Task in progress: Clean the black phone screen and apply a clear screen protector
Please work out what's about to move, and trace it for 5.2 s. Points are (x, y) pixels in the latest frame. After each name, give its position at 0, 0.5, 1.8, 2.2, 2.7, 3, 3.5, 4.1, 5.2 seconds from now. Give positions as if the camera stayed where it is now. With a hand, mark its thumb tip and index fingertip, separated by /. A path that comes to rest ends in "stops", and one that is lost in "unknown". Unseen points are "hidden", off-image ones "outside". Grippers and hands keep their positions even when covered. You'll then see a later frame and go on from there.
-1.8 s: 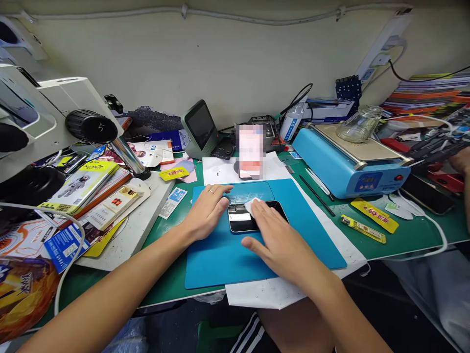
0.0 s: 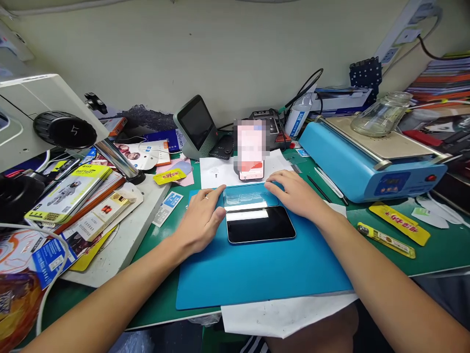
clear screen protector: (248, 196) (251, 197) (257, 223) stops
left hand: (225, 205)/(226, 186) (213, 206)/(226, 183) (241, 248)/(242, 210) (241, 250)/(239, 210) (240, 247)/(236, 211) (240, 245)/(236, 211) (241, 245)/(236, 212) (241, 246)/(236, 213) (243, 249)/(237, 209)
right hand: (266, 183)/(263, 186) (276, 180)/(271, 187) (286, 234)/(278, 202) (283, 234)/(274, 208) (283, 235)/(273, 208) (283, 235)/(273, 209) (283, 235)/(273, 209) (284, 236)/(273, 208) (283, 236)/(280, 192)

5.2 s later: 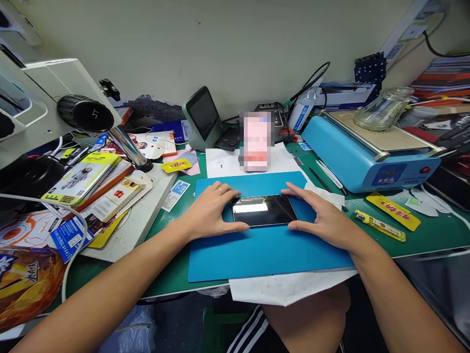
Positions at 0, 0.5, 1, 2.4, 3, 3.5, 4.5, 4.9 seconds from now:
white cleaning wipe: (328, 196) (328, 196) (328, 196) (318, 194) (316, 188) (253, 217) (287, 208) (295, 212)
left hand: (250, 230)/(244, 196) (251, 233)/(243, 198) (250, 233)/(244, 199) (244, 229)/(238, 202) stops
right hand: (287, 220)/(285, 181) (287, 219)/(285, 182) (288, 220)/(283, 187) (309, 192)/(305, 181) (315, 187)/(309, 188) (254, 225)/(244, 224) (286, 223)/(274, 209) (293, 228)/(283, 213)

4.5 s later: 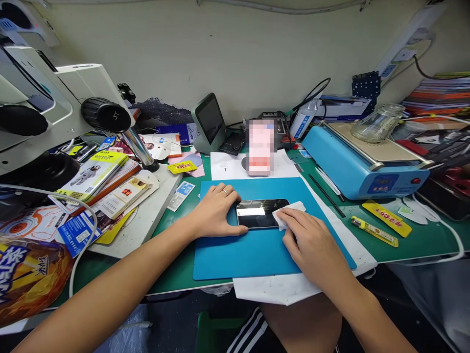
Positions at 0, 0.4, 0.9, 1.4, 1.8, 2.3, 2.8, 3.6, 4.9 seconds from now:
white cleaning wipe: (289, 212) (296, 216) (297, 213) (294, 212) (290, 208) (293, 208) (269, 205) (295, 223) (266, 215)
right hand: (288, 226)/(276, 212) (295, 231)/(284, 217) (298, 226)/(284, 211) (298, 220)/(283, 211) (295, 215)/(280, 207) (294, 217)/(279, 207) (273, 211)/(258, 205) (298, 237)/(282, 220) (267, 233)/(250, 218)

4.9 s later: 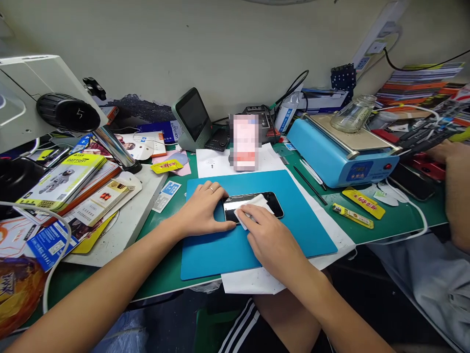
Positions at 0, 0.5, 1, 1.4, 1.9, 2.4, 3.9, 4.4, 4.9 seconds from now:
white cleaning wipe: (252, 208) (267, 200) (276, 193) (277, 198) (275, 196) (276, 197) (282, 199) (244, 201) (240, 202)
right hand: (254, 226)/(237, 212) (270, 213)/(254, 201) (278, 205)/(263, 194) (282, 212)/(264, 199) (281, 206)/(265, 198) (283, 205)/(266, 197) (286, 216)/(272, 207) (247, 221)/(231, 218) (246, 222)/(228, 220)

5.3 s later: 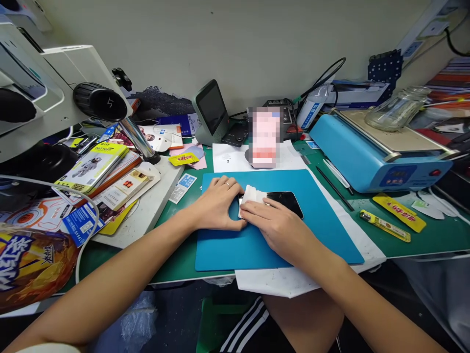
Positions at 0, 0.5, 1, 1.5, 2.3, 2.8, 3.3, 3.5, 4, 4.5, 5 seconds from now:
white cleaning wipe: (251, 198) (288, 191) (304, 201) (298, 196) (300, 199) (281, 204) (274, 201) (277, 206) (270, 195) (257, 199) (297, 200)
right hand: (256, 218)/(237, 214) (298, 206)/(274, 194) (310, 219)/(288, 205) (306, 208)/(285, 198) (305, 216)/(285, 203) (292, 229)/(270, 213) (270, 227)/(259, 213) (286, 214)/(277, 200) (242, 231)/(254, 194) (240, 249)/(245, 201) (279, 239)/(284, 195)

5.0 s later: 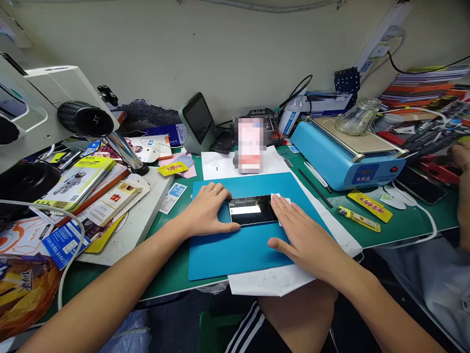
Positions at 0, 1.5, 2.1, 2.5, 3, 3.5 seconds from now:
white cleaning wipe: (280, 201) (279, 205) (287, 208) (291, 211) (286, 213) (261, 214)
right hand: (266, 239)/(268, 197) (264, 224)/(270, 193) (294, 219)/(283, 208) (293, 227)/(281, 215) (286, 228)/(275, 217) (259, 230)/(250, 220)

